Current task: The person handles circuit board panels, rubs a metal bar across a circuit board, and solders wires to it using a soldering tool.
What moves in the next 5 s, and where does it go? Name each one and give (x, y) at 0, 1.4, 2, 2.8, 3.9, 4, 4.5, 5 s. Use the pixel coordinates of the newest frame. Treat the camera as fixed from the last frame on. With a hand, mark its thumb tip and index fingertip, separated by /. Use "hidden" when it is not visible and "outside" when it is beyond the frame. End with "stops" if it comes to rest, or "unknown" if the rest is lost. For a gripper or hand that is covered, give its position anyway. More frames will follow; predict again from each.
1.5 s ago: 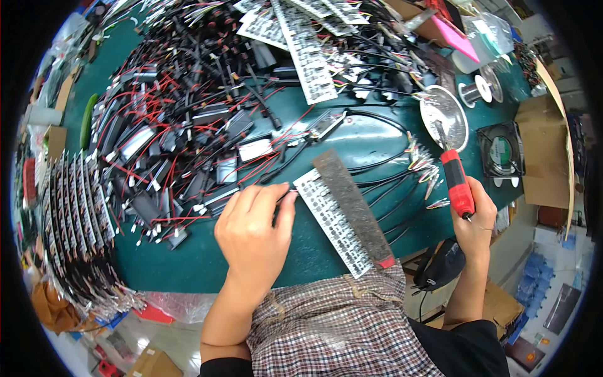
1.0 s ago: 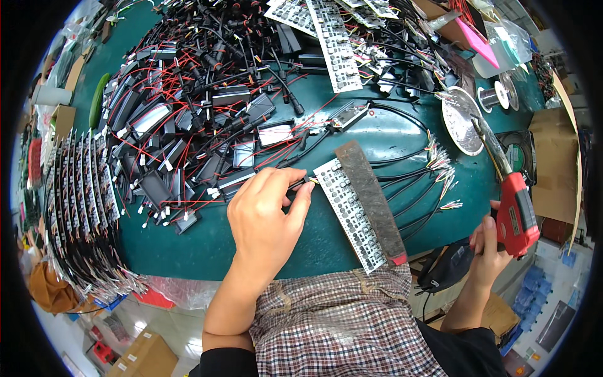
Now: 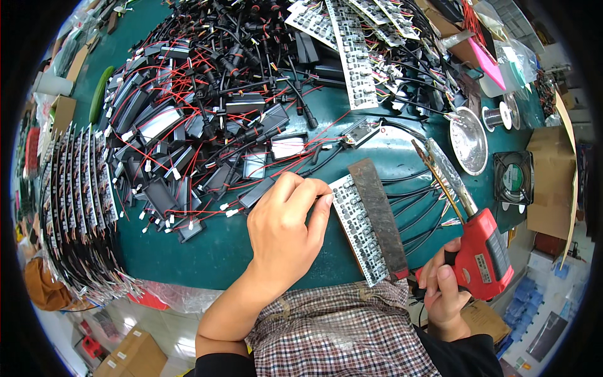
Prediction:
red soldering gun: (480, 232) (391, 212) (370, 208) (374, 220) (428, 275) (425, 276) (413, 271) (406, 268)
left hand: (325, 196)/(323, 194) (323, 192)/(317, 193) (325, 193)/(316, 196) (326, 195)/(318, 196) (321, 196)/(313, 198) (321, 196)/(313, 198) (315, 196)/(310, 193) (315, 196)/(309, 195)
right hand: (443, 266)/(448, 238) (335, 267)/(372, 190) (326, 267)/(366, 197) (332, 280)/(358, 221) (396, 308)/(398, 296) (394, 307)/(396, 294) (388, 302)/(390, 287) (383, 298)/(387, 285)

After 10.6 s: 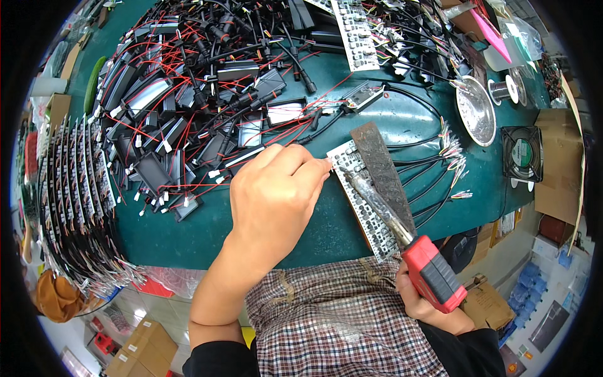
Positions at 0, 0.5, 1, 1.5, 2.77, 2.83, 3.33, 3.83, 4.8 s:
red soldering gun: (421, 255) (414, 248) (428, 253) (432, 250) (460, 226) (460, 226) (460, 225) (460, 223) (425, 255)
black cable with connector: hidden hidden hidden hidden (311, 185) (311, 185) (308, 179) (304, 173) hidden
right hand: (394, 281)/(396, 268) (390, 279)/(393, 267) (395, 280)/(399, 269) (399, 278)/(401, 268) (423, 249)/(428, 245) (423, 249)/(428, 245) (425, 249)/(429, 246) (425, 248)/(429, 243) (397, 284)/(399, 269)

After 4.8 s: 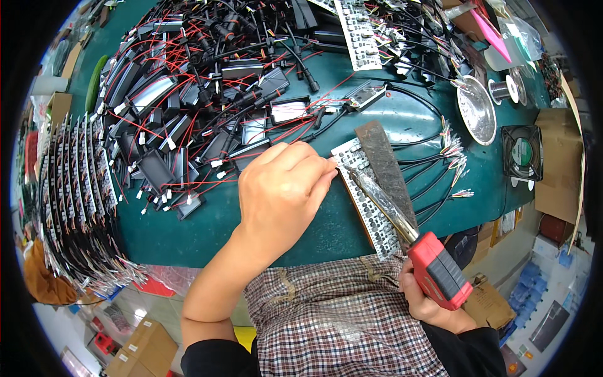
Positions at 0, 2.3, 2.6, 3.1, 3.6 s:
red soldering gun: (427, 253) (425, 248) (427, 249) (459, 243) (482, 232)
right hand: (399, 281)/(401, 267) (396, 279)/(398, 267) (397, 279)/(399, 269) (419, 267)/(419, 266) (445, 253)/(449, 245)

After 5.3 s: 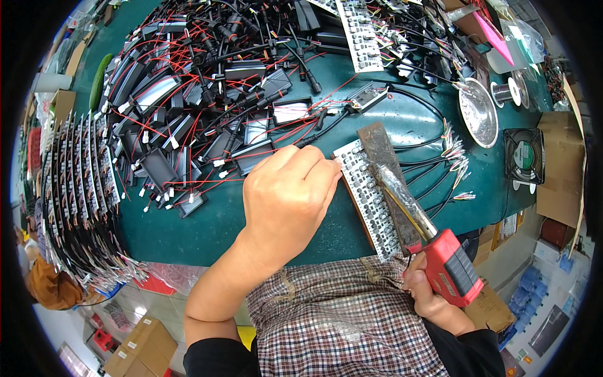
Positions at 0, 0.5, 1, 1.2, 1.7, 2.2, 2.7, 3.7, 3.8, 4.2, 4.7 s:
red soldering gun: (442, 251) (485, 232) (495, 193) stops
right hand: (409, 276)/(409, 271) (450, 252)/(449, 248) (490, 209)/(481, 206) (488, 211)/(480, 208) stops

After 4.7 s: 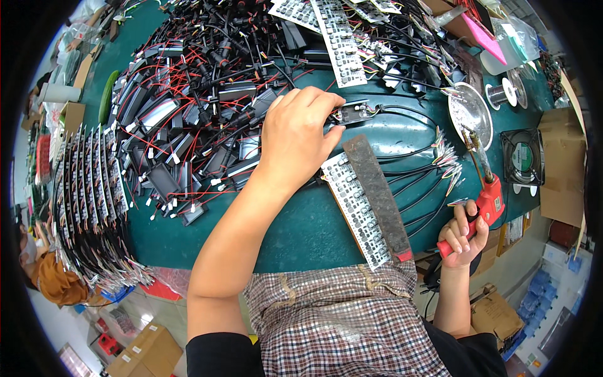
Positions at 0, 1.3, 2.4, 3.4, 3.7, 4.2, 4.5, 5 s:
left hand: (336, 127)/(338, 104) (315, 105)/(325, 84) outside unknown

